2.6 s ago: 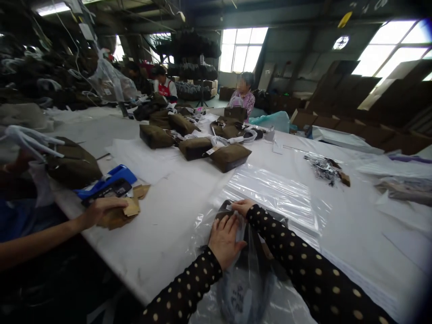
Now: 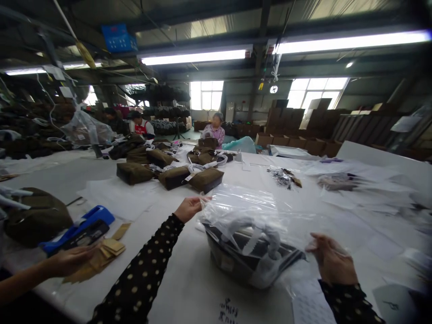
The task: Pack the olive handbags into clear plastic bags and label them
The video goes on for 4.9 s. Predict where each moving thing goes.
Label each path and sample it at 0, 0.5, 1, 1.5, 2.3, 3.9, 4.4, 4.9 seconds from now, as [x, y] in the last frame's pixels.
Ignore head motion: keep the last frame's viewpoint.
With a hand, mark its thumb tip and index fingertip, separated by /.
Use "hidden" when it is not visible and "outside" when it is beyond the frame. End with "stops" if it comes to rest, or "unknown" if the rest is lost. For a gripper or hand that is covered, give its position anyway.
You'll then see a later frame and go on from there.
olive handbag in clear plastic bag: [248, 252] [243, 259] [242, 258] [240, 255] [238, 205] [240, 262] [236, 254] [235, 253]
left hand: [205, 208]/[204, 197] [189, 202]/[190, 200] [186, 199]/[187, 199] [155, 188]/[169, 179] [183, 189]/[185, 193] [231, 282]/[233, 268] [232, 278]/[230, 260] [233, 278]/[232, 261]

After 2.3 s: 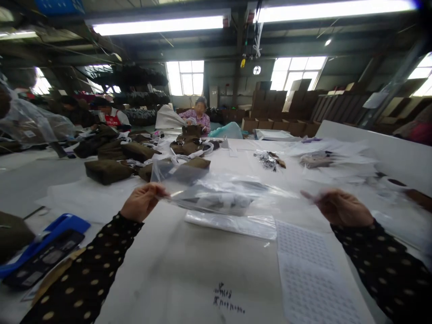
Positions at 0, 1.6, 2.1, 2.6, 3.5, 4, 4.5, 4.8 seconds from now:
olive handbag in clear plastic bag: [223, 196] [230, 249] [226, 243] [225, 241] [225, 244] [223, 253] stops
left hand: [158, 186]/[162, 190] [222, 271]/[223, 257] [223, 267]/[221, 249] [224, 267]/[222, 250] [222, 267]/[219, 251] [218, 272]/[212, 255] [217, 273]/[205, 254] outside
right hand: [324, 190]/[321, 194] outside outside outside outside [259, 277]/[254, 257] [227, 239]/[228, 223] [290, 293]/[283, 309]

